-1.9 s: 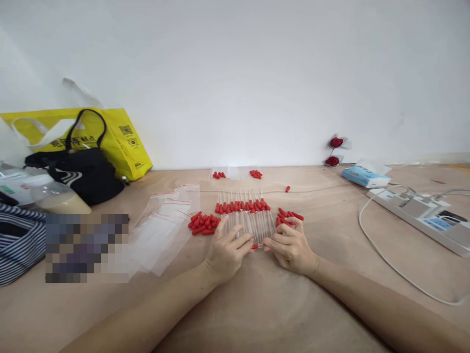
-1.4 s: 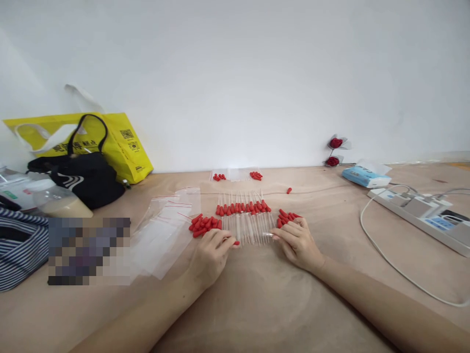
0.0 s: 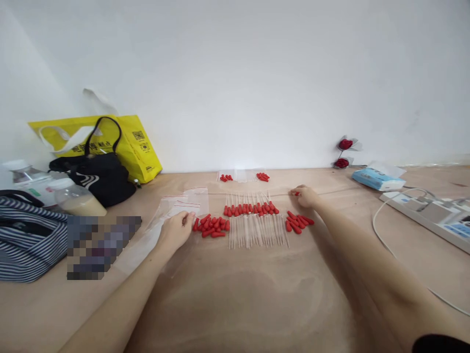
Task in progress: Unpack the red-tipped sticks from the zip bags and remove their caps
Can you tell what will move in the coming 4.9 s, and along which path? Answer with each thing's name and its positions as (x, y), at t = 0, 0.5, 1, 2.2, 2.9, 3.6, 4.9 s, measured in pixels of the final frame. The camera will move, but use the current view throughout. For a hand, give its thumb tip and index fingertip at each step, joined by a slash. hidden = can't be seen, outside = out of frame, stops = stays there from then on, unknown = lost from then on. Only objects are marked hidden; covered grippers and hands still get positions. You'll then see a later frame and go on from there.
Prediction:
red rubber cap: (297, 193) (301, 194) (299, 204) hidden hidden hidden hidden
red rubber cap: hidden hidden hidden (280, 203) (269, 242) (270, 245) (290, 202)
clear glass dropper tube: hidden hidden hidden (271, 190) (261, 241) (262, 245) (277, 219)
left hand: (194, 215)/(192, 224) (198, 213)/(197, 212) (212, 219)/(212, 218) (218, 223)/(220, 220) (259, 241)/(259, 244) (260, 243)/(261, 244) (271, 218)/(273, 221)
right hand: (300, 197)/(292, 192) (295, 196)/(295, 198) (292, 204)/(294, 210) (277, 200)/(279, 208) (272, 243)/(269, 240) (279, 246)/(273, 247) (285, 203)/(288, 206)

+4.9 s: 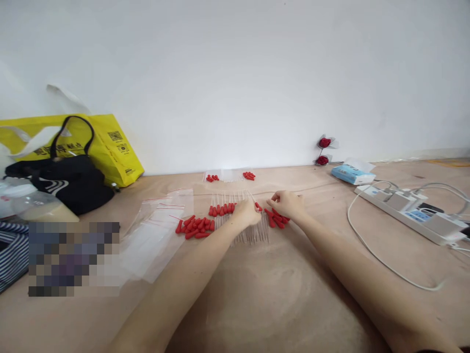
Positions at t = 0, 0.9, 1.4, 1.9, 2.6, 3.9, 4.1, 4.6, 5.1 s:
red rubber cap: hidden (262, 206) (266, 231) (256, 236) (258, 239) (287, 204) (286, 202) hidden hidden
clear glass dropper tube: hidden hidden (254, 231) (249, 235) (250, 239) (254, 216) (254, 218) hidden hidden
left hand: (256, 217)/(257, 219) (231, 245)/(229, 250) (248, 237)/(251, 229) (246, 235)/(249, 235) (245, 237)/(248, 238) (250, 217)/(253, 217) (250, 218)/(253, 216) (238, 242)/(240, 239) (232, 243)/(235, 241)
right hand: (269, 201)/(273, 204) (259, 203)/(264, 205) (268, 231)/(268, 232) (260, 236)/(255, 232) (265, 241)/(260, 240) (281, 205)/(284, 208) (278, 202)/(283, 208) (273, 199)/(274, 202) (254, 203)/(257, 206)

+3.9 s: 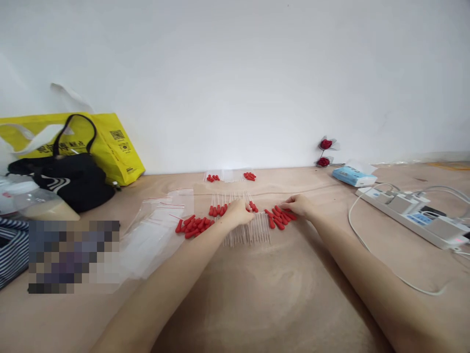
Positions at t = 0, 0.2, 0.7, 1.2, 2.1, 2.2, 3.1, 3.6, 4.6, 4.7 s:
red rubber cap: hidden hidden hidden (286, 198) (275, 187) stops
clear glass dropper tube: hidden hidden hidden hidden (245, 236) (244, 236) (245, 241) (246, 242) (265, 223) (265, 223)
left hand: (250, 218)/(252, 217) (250, 219)/(253, 216) (237, 243)/(239, 240) (231, 244)/(234, 242) (243, 235)/(248, 233) (244, 236)/(249, 233) (244, 240)/(248, 240) (243, 239)/(250, 239) (258, 218)/(260, 217) (258, 218)/(260, 216)
right hand: (280, 206)/(284, 209) (278, 203)/(283, 209) (272, 200)/(274, 203) (254, 203)/(257, 206) (255, 238)/(253, 233) (255, 237)/(252, 234) (259, 240)/(256, 242) (260, 242)/(257, 243) (278, 189)/(276, 189) (275, 189)/(274, 188)

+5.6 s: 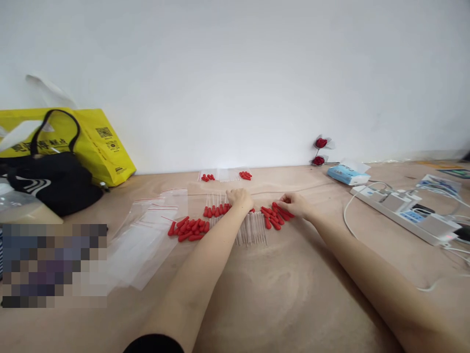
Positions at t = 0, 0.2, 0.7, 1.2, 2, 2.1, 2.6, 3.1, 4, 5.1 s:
red rubber cap: hidden hidden (252, 197) (260, 195) (246, 244) (245, 244) (249, 242) (277, 203) (284, 205) hidden
clear glass dropper tube: hidden hidden hidden (250, 191) (238, 245) (237, 245) (236, 245) (243, 215) (247, 222) hidden
right hand: (276, 204)/(280, 206) (278, 201)/(280, 203) (278, 200)/(279, 205) (278, 194)/(277, 199) (248, 244)/(248, 241) (248, 244)/(250, 243) (256, 241)/(254, 244) (276, 204)/(278, 207) (283, 203)/(283, 210) (287, 200)/(287, 212)

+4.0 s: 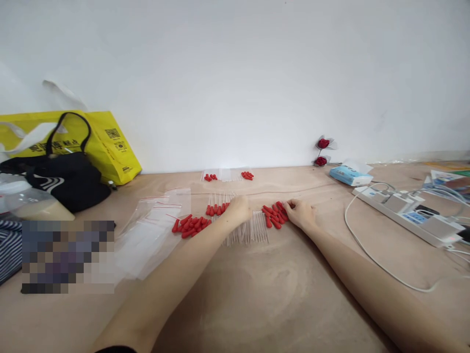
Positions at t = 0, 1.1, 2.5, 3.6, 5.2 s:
red rubber cap: hidden hidden (239, 240) (172, 222) (168, 229)
clear glass dropper tube: hidden hidden (247, 240) (258, 224) hidden
right hand: (284, 203)/(284, 209) (288, 200)/(288, 211) (251, 239)/(249, 238) (264, 223)/(257, 223) unknown

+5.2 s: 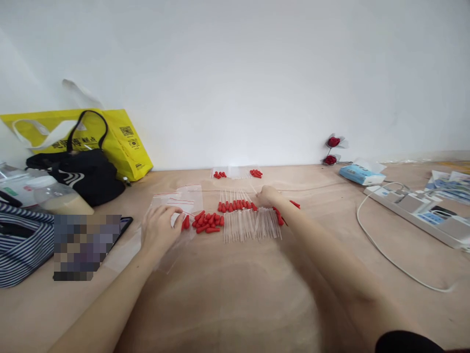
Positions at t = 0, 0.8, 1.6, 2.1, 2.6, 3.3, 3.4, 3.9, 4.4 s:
red rubber cap: hidden (254, 237) (257, 238) (272, 205) (274, 203) (286, 200) hidden hidden hidden
clear glass dropper tube: hidden (246, 238) (242, 239) (206, 211) (183, 216) (209, 212) (220, 214) (236, 217) hidden
left hand: (183, 214)/(182, 215) (241, 239)/(247, 236) (235, 237)/(237, 241) (205, 213)/(208, 212) (185, 217)/(184, 217) (206, 215)/(204, 209) (221, 218)/(220, 210) (234, 217)/(234, 213) (242, 202)/(235, 204)

